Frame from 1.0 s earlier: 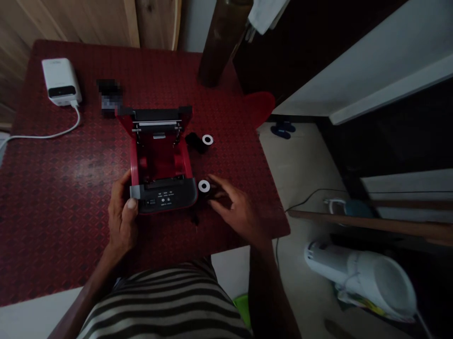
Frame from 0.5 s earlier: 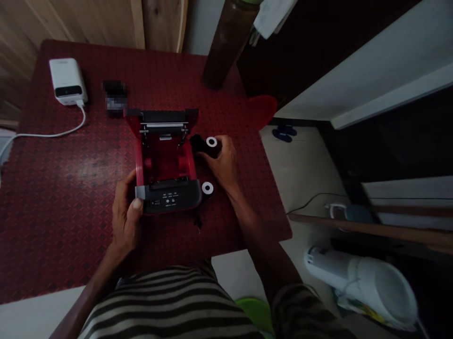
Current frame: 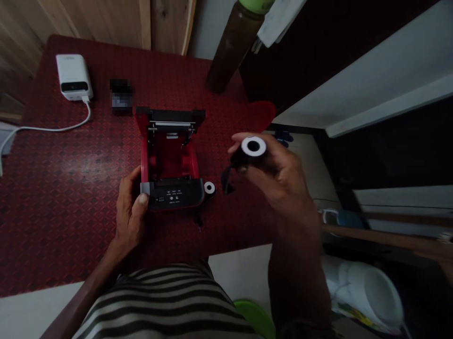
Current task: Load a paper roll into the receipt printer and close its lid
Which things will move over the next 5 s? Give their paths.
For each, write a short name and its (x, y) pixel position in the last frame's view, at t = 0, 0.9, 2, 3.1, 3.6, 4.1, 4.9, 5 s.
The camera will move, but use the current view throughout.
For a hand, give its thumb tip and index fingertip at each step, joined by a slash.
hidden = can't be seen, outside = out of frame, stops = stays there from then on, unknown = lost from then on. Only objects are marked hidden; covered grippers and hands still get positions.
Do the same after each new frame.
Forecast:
black and red receipt printer with hinged lid: (171, 161) (173, 158) hidden (170, 170) (172, 170) (172, 170) (172, 159) (172, 159)
black paper roll with white end: (248, 153) (168, 161) (168, 167) hidden hidden hidden (168, 164) (167, 163)
right hand: (230, 165)/(230, 140) (174, 163)/(162, 161) (180, 177)/(165, 186) (190, 191)/(180, 179) (181, 204)/(209, 169) (182, 204)/(210, 168) (171, 161)/(161, 166) (169, 160)/(158, 162)

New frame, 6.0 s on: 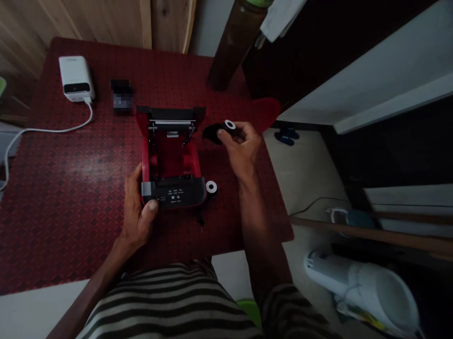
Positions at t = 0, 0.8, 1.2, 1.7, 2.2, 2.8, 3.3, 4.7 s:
black paper roll with white end: (225, 130) (207, 138) stops
black paper roll with white end: (210, 190) (211, 190) (229, 181) (166, 162) (167, 162) (167, 164) (170, 168) hidden
right hand: (216, 130)/(223, 127) (214, 195)/(210, 180) (216, 189)/(213, 177) (178, 163)/(168, 165) (176, 162)/(166, 164) (171, 174)/(163, 184) (183, 176)/(175, 190) (186, 204)/(199, 177)

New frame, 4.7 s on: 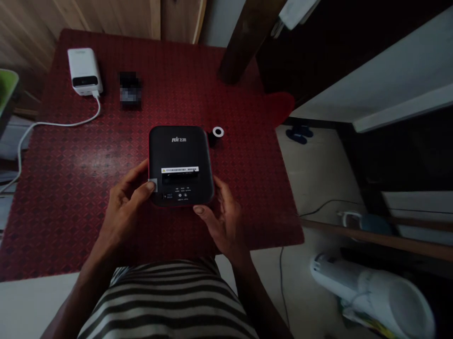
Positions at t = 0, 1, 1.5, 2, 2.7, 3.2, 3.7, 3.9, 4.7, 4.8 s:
black and red receipt printer with hinged lid: (180, 166) (181, 165) (183, 158) (183, 157) (181, 160) (181, 161) (182, 159) stops
black paper roll with white end: (216, 136) (216, 136) (216, 136) (216, 136) (216, 136) (216, 136) (242, 136) (271, 151) (179, 159) (179, 160)
black paper roll with white end: hidden (180, 167) (179, 163) (176, 161) (219, 186) stops
right hand: (193, 202)/(207, 175) (183, 210)/(203, 180) (188, 164)/(174, 166) (181, 165)/(170, 167) (215, 191)/(210, 178) (223, 153)/(229, 145) (227, 142)/(237, 133) (248, 166)/(249, 138) (186, 160)/(172, 156) (184, 160)/(173, 159)

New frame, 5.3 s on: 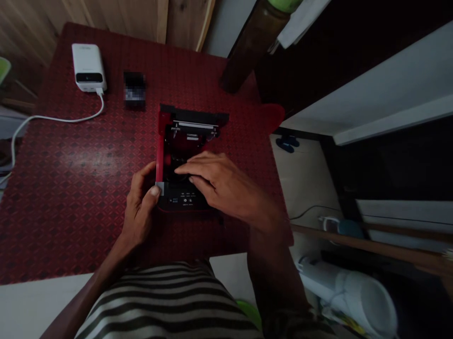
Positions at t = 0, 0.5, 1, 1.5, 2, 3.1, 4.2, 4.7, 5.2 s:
black and red receipt printer with hinged lid: (189, 159) (187, 161) (186, 170) (187, 170) (187, 172) (188, 167) (189, 159) stops
black paper roll with white end: (184, 164) (185, 166) hidden hidden hidden (186, 166) (182, 159) (183, 158) (238, 152)
left hand: (157, 184)/(158, 165) (151, 106)/(155, 108) (174, 161)/(156, 143) (173, 171)/(165, 150) (160, 179)/(158, 163) (161, 180)/(159, 162) (165, 196)/(160, 160) stops
right hand: (191, 172)/(171, 177) (195, 176)/(181, 184) (205, 187)/(188, 189) (199, 189)/(186, 187) (201, 204)/(222, 172) (191, 207)/(219, 168) (183, 158)/(172, 158) (183, 157)/(173, 157) (230, 153)/(235, 144)

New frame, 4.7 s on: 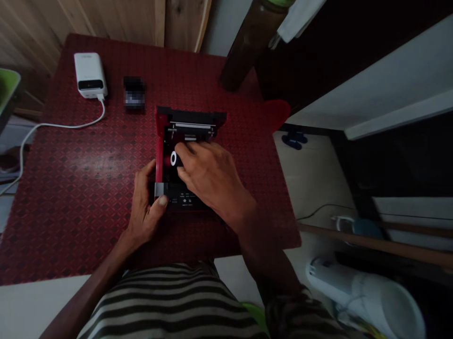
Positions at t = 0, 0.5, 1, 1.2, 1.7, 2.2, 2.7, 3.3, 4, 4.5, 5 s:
black paper roll with white end: (182, 159) (239, 152) (230, 159) stops
black paper roll with white end: (220, 190) (220, 190) (220, 190) (220, 190) (251, 182) (182, 160) (182, 164) (182, 165) (182, 166) (184, 168) hidden
left hand: (164, 197)/(158, 162) (164, 196)/(158, 161) (166, 196)/(159, 160) (166, 195)/(161, 160) (163, 195)/(158, 161) (165, 197)/(160, 160) (165, 197)/(159, 160) (144, 179)/(146, 150) (153, 101)/(152, 96) (165, 96)/(165, 125) unknown
right hand: (182, 159)/(172, 159) (230, 153)/(235, 143) (229, 175)/(236, 158) (228, 193)/(226, 182) (236, 191)/(233, 174) (189, 164)/(178, 164) (190, 162)/(173, 165) (188, 174)/(182, 189) (190, 173)/(186, 188) (196, 175)/(191, 186) (199, 181)/(190, 189)

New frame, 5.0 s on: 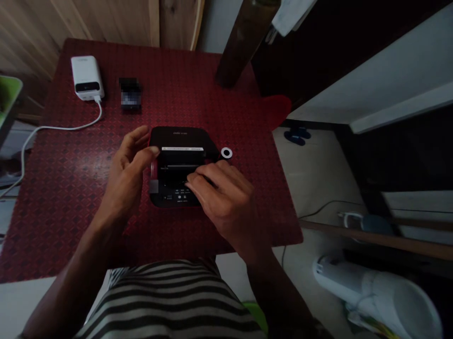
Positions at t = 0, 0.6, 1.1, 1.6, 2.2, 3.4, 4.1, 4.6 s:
black paper roll with white end: hidden hidden hidden hidden hidden (179, 164) (226, 202) (214, 192)
right hand: (193, 177)/(185, 185) (193, 185)/(185, 176) (193, 195)/(196, 170) (190, 203)/(203, 176) (191, 204)/(209, 175) (178, 161)/(169, 168) (225, 206)/(222, 198) (223, 201)/(214, 182)

